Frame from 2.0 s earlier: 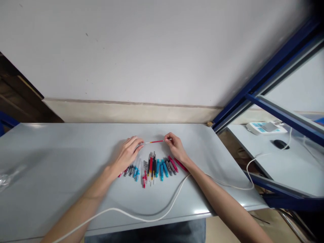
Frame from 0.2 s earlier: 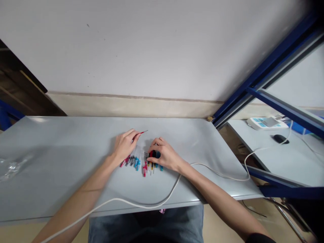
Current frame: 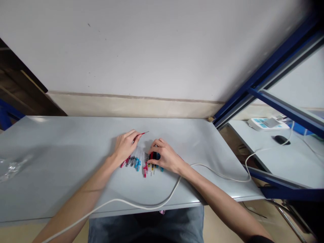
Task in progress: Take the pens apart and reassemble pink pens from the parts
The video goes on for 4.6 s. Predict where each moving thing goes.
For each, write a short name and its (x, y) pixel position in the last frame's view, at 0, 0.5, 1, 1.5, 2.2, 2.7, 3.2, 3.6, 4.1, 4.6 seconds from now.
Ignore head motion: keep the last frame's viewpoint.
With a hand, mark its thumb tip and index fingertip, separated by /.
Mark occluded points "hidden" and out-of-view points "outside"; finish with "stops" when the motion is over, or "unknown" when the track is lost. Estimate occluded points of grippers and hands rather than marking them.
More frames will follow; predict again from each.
red ink refill: (142, 134) (144, 135) (148, 139) (149, 141) (150, 142) (151, 143) (150, 143) (146, 138) (150, 136) (152, 136)
clear pen barrel with pink clip: (135, 138) (137, 140) hidden hidden (125, 144) (121, 145) (121, 141) (116, 138) (122, 136) (124, 138)
pink pen grip section: (180, 158) (180, 158) hidden hidden hidden hidden hidden (179, 155) (165, 133) (159, 136)
small metal spring: hidden hidden (156, 139) (155, 141) (155, 147) hidden hidden hidden hidden hidden
left hand: (141, 135)/(141, 137) (143, 137)/(143, 140) (146, 139)/(146, 142) (147, 142)/(147, 144) (154, 148)/(149, 149) (149, 145)/(150, 145) (148, 142)/(148, 144) (146, 138)/(146, 140) (150, 136)/(150, 138) (151, 138)/(149, 141)
right hand: (147, 162)/(148, 156) (149, 153)/(149, 155) (160, 138)/(159, 138) (158, 141)/(157, 141) (154, 144)/(157, 151) (164, 140)/(162, 145) (177, 156)/(176, 159) (180, 153)/(178, 155) (166, 129)/(164, 131) (162, 134)/(161, 133)

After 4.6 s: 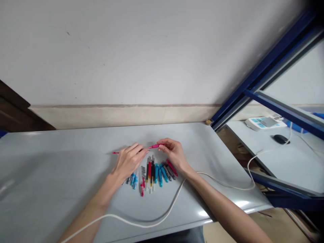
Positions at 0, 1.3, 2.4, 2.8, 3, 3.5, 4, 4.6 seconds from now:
clear pen barrel with pink clip: (116, 153) (120, 157) (131, 154) (148, 149) (151, 150) (151, 150) (152, 150) (151, 153)
pink pen grip section: (155, 146) (154, 148) (160, 150) (156, 147) (158, 149) stops
left hand: (146, 151)/(145, 153) (147, 151)/(151, 139) (142, 158)/(161, 142) (149, 153)/(147, 152) (149, 154)/(149, 153) stops
right hand: (158, 145)/(157, 143) (159, 148)/(155, 149) (155, 151)/(152, 152) (160, 148)/(157, 153) (161, 145)/(162, 157) (160, 146)/(161, 153) (162, 145)/(165, 154) (161, 149)/(164, 158)

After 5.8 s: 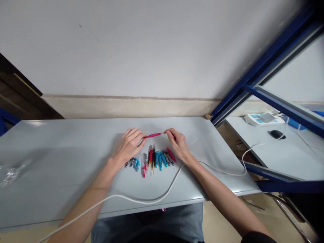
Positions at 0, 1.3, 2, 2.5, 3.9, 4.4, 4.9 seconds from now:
clear pen barrel with pink clip: (144, 137) (138, 135) (135, 140) (135, 140) hidden hidden hidden
clear pen barrel with pink clip: hidden (124, 161) (124, 161) (126, 153) (137, 146) (136, 147) (135, 147)
black ink refill: hidden (154, 157) (154, 157) (157, 150) (146, 142) (141, 140) (142, 140)
left hand: (145, 138)/(147, 138) (138, 136)/(139, 136) (129, 150)/(124, 155) (129, 145)/(126, 149) (142, 144)/(145, 142) (141, 142)/(142, 144) (142, 141)/(143, 144)
right hand: (167, 133)/(163, 135) (160, 144)/(156, 146) (157, 145)/(158, 149) (159, 141)/(160, 147) (155, 139)/(154, 142) (148, 148)/(149, 148) (147, 156)/(146, 155)

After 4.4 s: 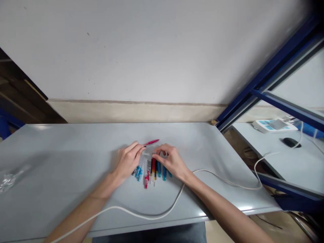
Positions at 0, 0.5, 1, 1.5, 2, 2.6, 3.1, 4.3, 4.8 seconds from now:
pink pen grip section: hidden hidden hidden hidden hidden (177, 164) (177, 164) (160, 144) (158, 146)
black ink refill: (144, 146) (145, 147) (148, 150) (150, 150) (150, 152) (149, 154) (149, 154) (146, 150) (145, 150)
small metal spring: hidden hidden (159, 146) (156, 148) (154, 151) (154, 152) (154, 151) (150, 149) (149, 149)
left hand: (144, 148)/(144, 151) (145, 148)/(146, 150) (145, 151)/(148, 152) (146, 152)/(150, 151) (147, 153)/(151, 154) (147, 154)/(150, 155) (146, 154)/(149, 154) (143, 150)/(146, 152) (143, 150)/(146, 151)
right hand: (151, 156)/(152, 155) (150, 164)/(149, 162) (160, 146)/(162, 142) (158, 146)/(161, 145) (157, 149)/(159, 148) (167, 149)/(165, 144) (182, 173)/(173, 152) (166, 140)/(163, 144) (164, 142)/(160, 145)

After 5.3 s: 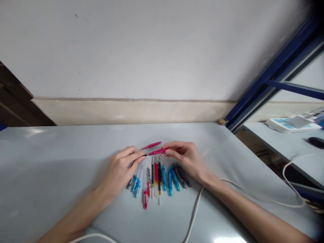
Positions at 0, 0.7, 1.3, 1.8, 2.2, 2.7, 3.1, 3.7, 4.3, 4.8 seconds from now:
clear pen barrel with pink clip: (133, 163) hidden hidden (152, 163) (149, 165) (151, 162) (146, 159) (146, 162) (143, 155) (133, 155)
pink pen grip section: (157, 152) (156, 156) (158, 162) (165, 160) (160, 162) (160, 160) (162, 158) (164, 157) (162, 150) (153, 149)
left hand: (143, 157)/(147, 158) (142, 159)/(148, 152) (147, 162)/(151, 159) (151, 165)/(156, 162) (152, 165)/(155, 163) (149, 163)/(155, 162) (146, 159)/(149, 159) (148, 162)/(151, 156) (145, 157)/(149, 150) (136, 154)/(137, 151)
right hand: (164, 150)/(160, 150) (164, 156)/(155, 152) (164, 153)/(161, 153) (159, 164)/(158, 163) (162, 155)/(169, 170) (162, 153)/(171, 167) (165, 152)/(171, 167) (167, 148)/(173, 161) (164, 147)/(165, 152) (155, 148)/(154, 147)

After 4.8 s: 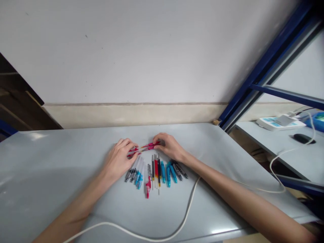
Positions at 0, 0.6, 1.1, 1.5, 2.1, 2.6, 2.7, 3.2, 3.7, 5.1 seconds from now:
clear pen barrel with pink clip: (135, 148) (141, 144) (141, 141) stops
pink pen grip section: (153, 144) (158, 144) (159, 140) stops
black ink refill: (159, 172) (159, 172) (159, 172) (158, 170) (164, 156) (166, 148) (166, 146) (157, 144) (157, 143) (145, 151)
clear pen barrel with black clip: (129, 174) (129, 174) (129, 174) (129, 174) (129, 174) (129, 151) (137, 150) (140, 155) (139, 155) hidden
left hand: (137, 151)/(139, 149) (137, 145)/(139, 143) (134, 161)/(126, 169) (136, 153)/(127, 159) (132, 159)/(128, 162) (130, 153)/(124, 156) (135, 151)/(133, 151) (143, 155)/(144, 154) (143, 154)/(147, 151) (140, 152)/(138, 160)
right hand: (154, 146)/(153, 145) (166, 143)/(161, 145) (161, 154)/(165, 160) (160, 152)/(162, 159) (166, 142)/(169, 149) (170, 136)/(169, 142) (170, 135)/(169, 140) (169, 135)/(167, 138) (168, 134)/(167, 138) unknown

